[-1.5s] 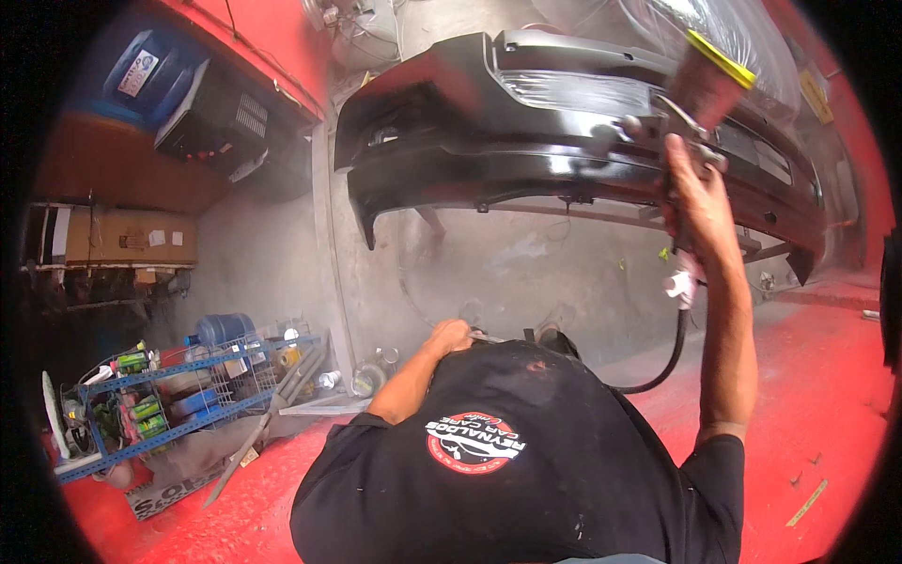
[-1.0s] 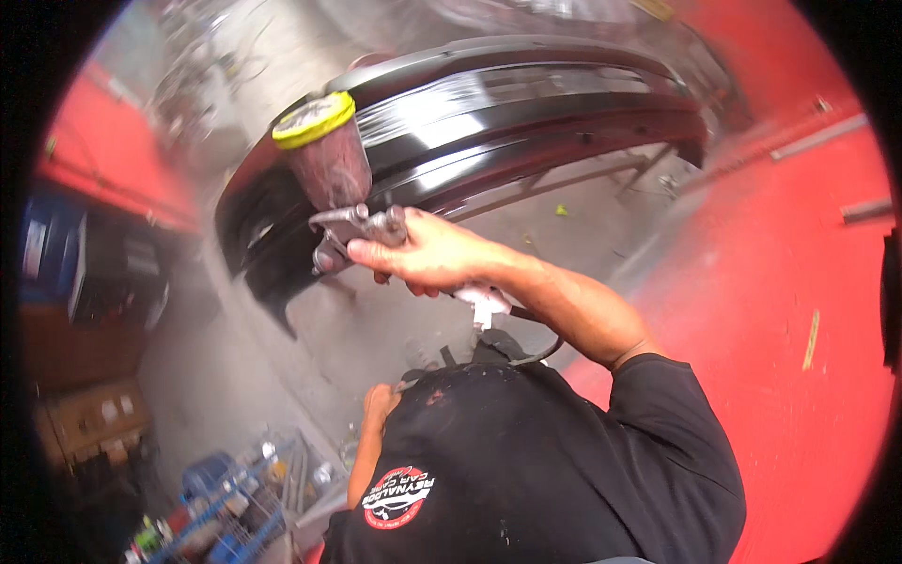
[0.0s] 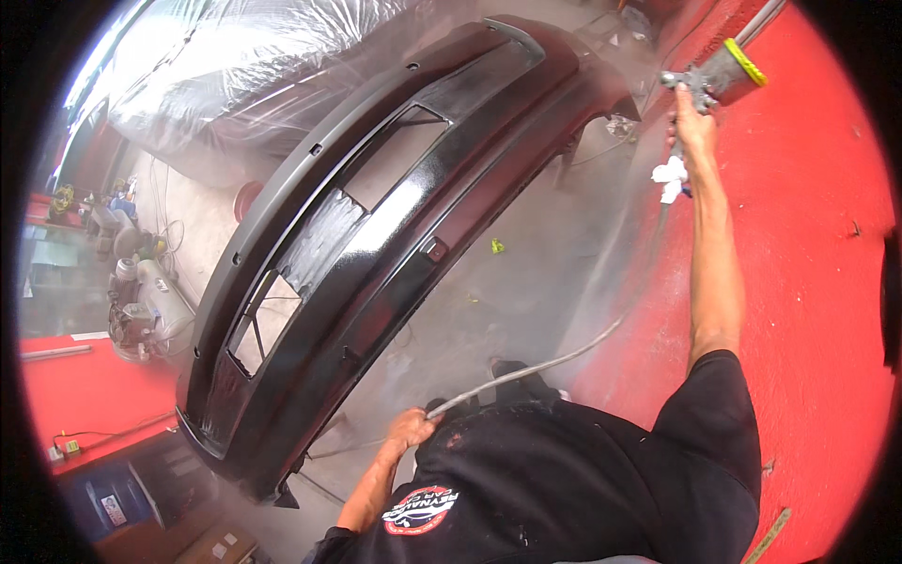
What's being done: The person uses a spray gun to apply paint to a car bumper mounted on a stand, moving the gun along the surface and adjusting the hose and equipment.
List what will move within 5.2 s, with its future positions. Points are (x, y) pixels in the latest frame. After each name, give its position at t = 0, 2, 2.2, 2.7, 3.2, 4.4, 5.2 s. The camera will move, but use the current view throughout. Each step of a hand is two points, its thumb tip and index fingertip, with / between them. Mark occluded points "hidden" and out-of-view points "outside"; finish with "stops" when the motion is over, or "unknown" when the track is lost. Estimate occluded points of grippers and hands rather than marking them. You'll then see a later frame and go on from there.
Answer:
paint spray gun with yellow-rimmed cup: (700, 86) (684, 120) (668, 118) (685, 81) (417, 100) (197, 543) (146, 497)
long grey air hose: (543, 367) (631, 251) (626, 231) (658, 227) (417, 448) outside (237, 544)
left hand: (440, 418)/(426, 426) (447, 361)/(438, 366) (460, 360)/(448, 374) (480, 342)/(475, 347) (444, 435)/(450, 443) outside (284, 563)/(286, 561)
right hand: (675, 85)/(673, 111) (671, 118)/(667, 133) (657, 118)/(653, 131) (681, 99)/(669, 106) (460, 147)/(421, 133) (205, 560)/(212, 538) (150, 506)/(156, 494)

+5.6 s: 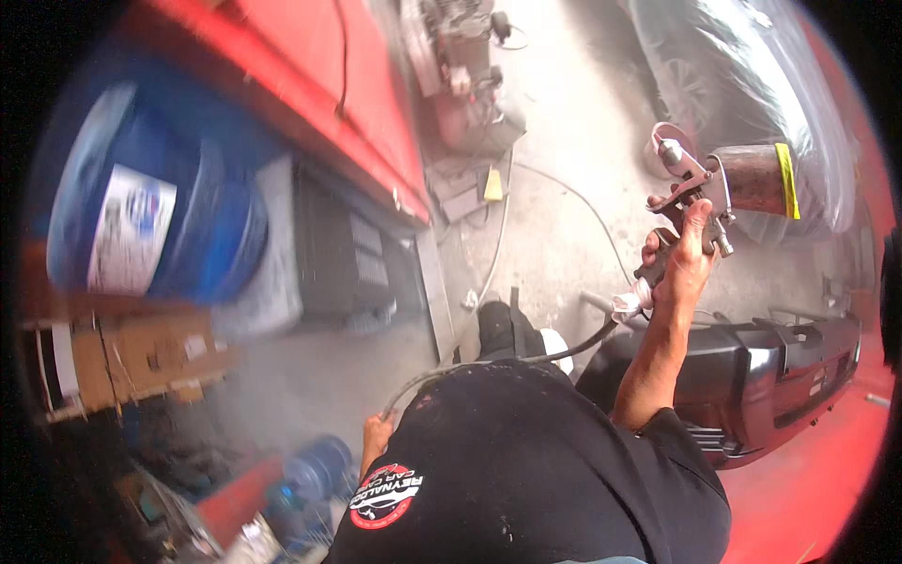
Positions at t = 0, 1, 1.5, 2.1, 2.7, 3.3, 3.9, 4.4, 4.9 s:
paint spray gun with yellow-rimmed cup: (709, 189) outside outside outside outside outside outside outside outside
long grey air hose: (472, 364) (520, 86) (590, 25) outside outside outside (494, 14) outside outside
left hand: (393, 412)/(389, 417) (466, 192)/(468, 203) (556, 122)/(553, 131) (582, 55)/(569, 62) (519, 5)/(517, 11) (519, 25)/(517, 33) (501, 11)/(507, 14) outside outside
right hand: (711, 198)/(682, 197) outside/(621, 1) outside outside outside outside outside outside outside

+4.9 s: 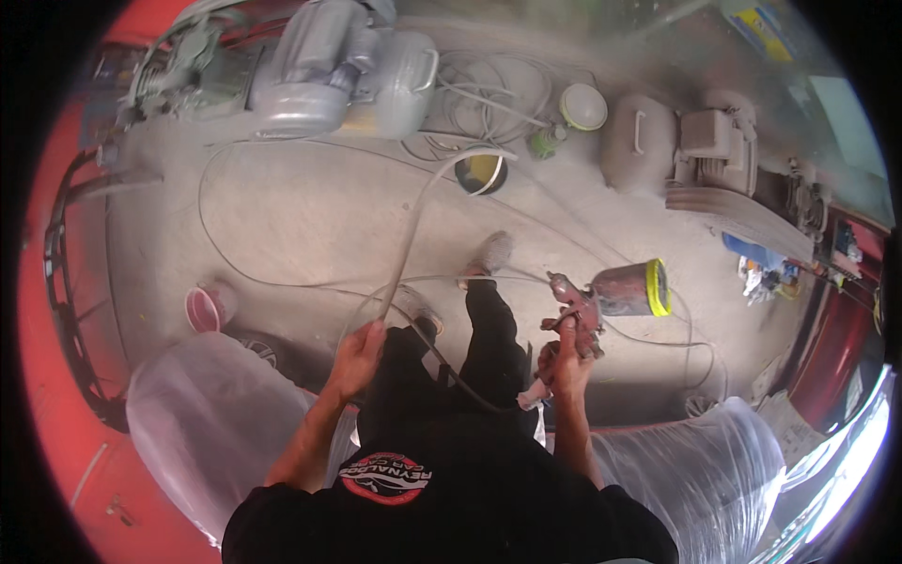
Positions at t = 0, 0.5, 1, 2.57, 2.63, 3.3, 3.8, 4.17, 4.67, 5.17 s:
paint spray gun with yellow-rimmed cup: (588, 307) (556, 382) (539, 421) (88, 278) (90, 283) (113, 276) (93, 269) (69, 247) (60, 219) (67, 238)
long grey air hose: (397, 268) (359, 165) (367, 480) (122, 318) (123, 319) (116, 300) (101, 297) (88, 282) (99, 261) (87, 267)
left hand: (384, 324)/(389, 345) (358, 200)/(368, 212) (236, 398)/(227, 404) unknown
right hand: (572, 320)/(552, 326) (535, 396)/(522, 389) (520, 453)/(509, 405) (100, 294)/(111, 286) (103, 300)/(113, 291) (118, 293)/(126, 274) (97, 285)/(106, 271) (72, 260)/(80, 255) (63, 230)/(75, 227) (70, 254)/(79, 248)

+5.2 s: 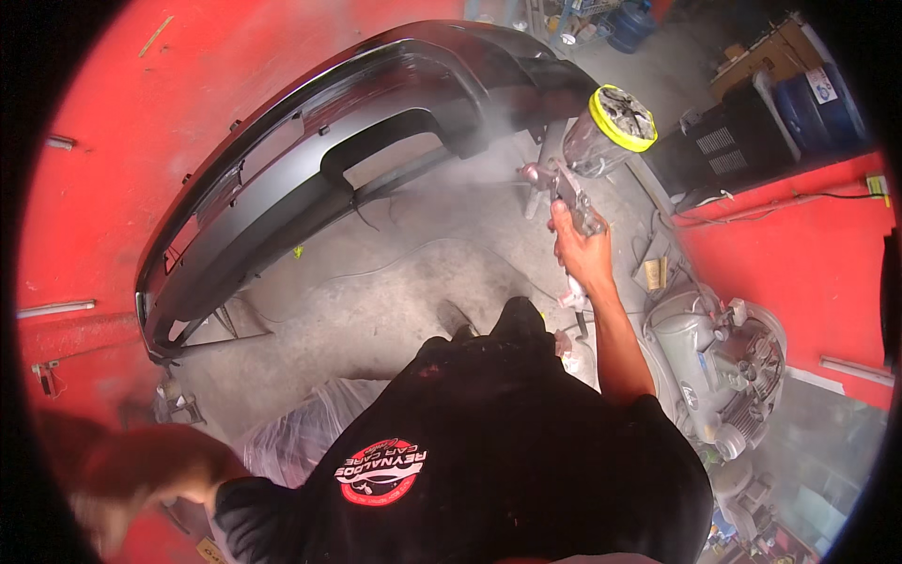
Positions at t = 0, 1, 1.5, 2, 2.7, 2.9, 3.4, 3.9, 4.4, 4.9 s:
paint spray gun with yellow-rimmed cup: (572, 176) (573, 207) (667, 140) (668, 128) (630, 60) (545, 18) (468, 40) (433, 47) (175, 206) (123, 290)
long grey air hose: (582, 327) (626, 298) (650, 252) (677, 229) (623, 223) (553, 244) (491, 269) (413, 290) (190, 354) (153, 344)
right hand: (552, 203)/(550, 217) (564, 227)/(549, 235) (659, 142)/(645, 162) (665, 133)/(655, 156) (622, 68)/(607, 83) (537, 30)/(526, 58) (445, 57)/(464, 93) (409, 68)/(430, 103) (169, 224)/(190, 238) (119, 307)/(133, 300)

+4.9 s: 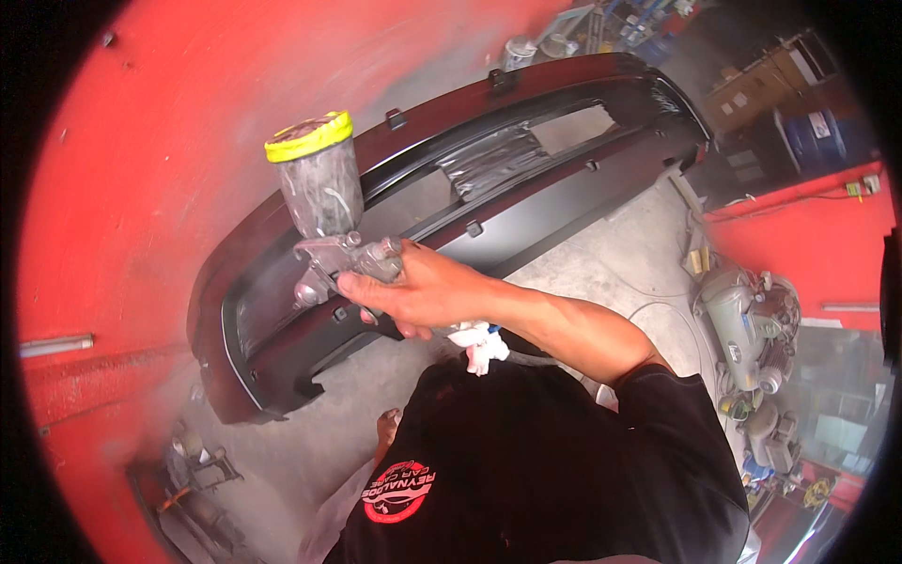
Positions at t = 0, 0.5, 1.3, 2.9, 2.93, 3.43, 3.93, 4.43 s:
paint spray gun with yellow-rimmed cup: (335, 247) (653, 99) (610, 125) (326, 411) (318, 413) (229, 270) (251, 457) outside
long grey air hose: (641, 310) (676, 277) (601, 336) (472, 441) (464, 448) (400, 434) (300, 511) (246, 547)
left hand: (400, 413)/(402, 413) (412, 389)/(409, 393) (388, 392)/(390, 394) (413, 417)/(406, 416) (411, 420)/(406, 418) (372, 434)/(374, 434) (274, 455)/(276, 460) (337, 462)/(347, 451)
right hand: (346, 279)/(344, 275) (648, 105)/(638, 133) (617, 135)/(608, 163) (347, 436)/(346, 411) (340, 441)/(331, 415) (233, 311)/(272, 289) (246, 470)/(266, 461) outside/(268, 561)

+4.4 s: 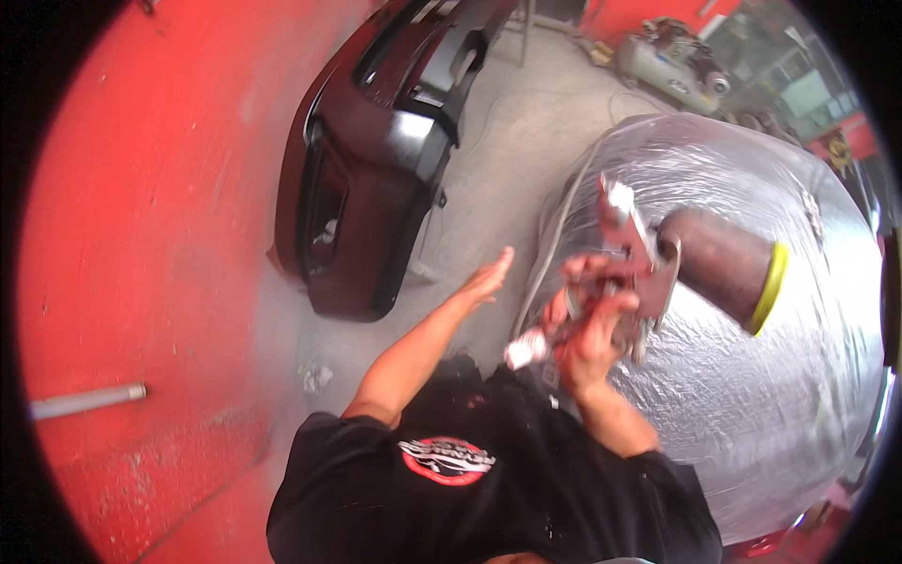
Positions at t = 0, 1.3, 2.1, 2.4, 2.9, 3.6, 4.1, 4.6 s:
paint spray gun with yellow-rimmed cup: (651, 271) (355, 520) (331, 420) (278, 412) (235, 398) (211, 337) (221, 324) (271, 337)
long grey air hose: (543, 275) outside (304, 493) (264, 491) (261, 490) (214, 422) (223, 424) (271, 445)
left hand: (505, 259)/(499, 275) (347, 523)/(348, 523) (317, 454)/(309, 428) (289, 468)/(275, 422) (227, 412)/(241, 396) (196, 338)/(222, 331) (209, 324)/(235, 334) (264, 342)/(282, 360)
right hand: (630, 298)/(581, 263) (345, 536)/(345, 535) (320, 432)/(329, 417) (268, 436)/(281, 419) (289, 473)/(303, 442) (394, 529)/(403, 525) (384, 512)/(395, 508) (394, 518)/(405, 508)

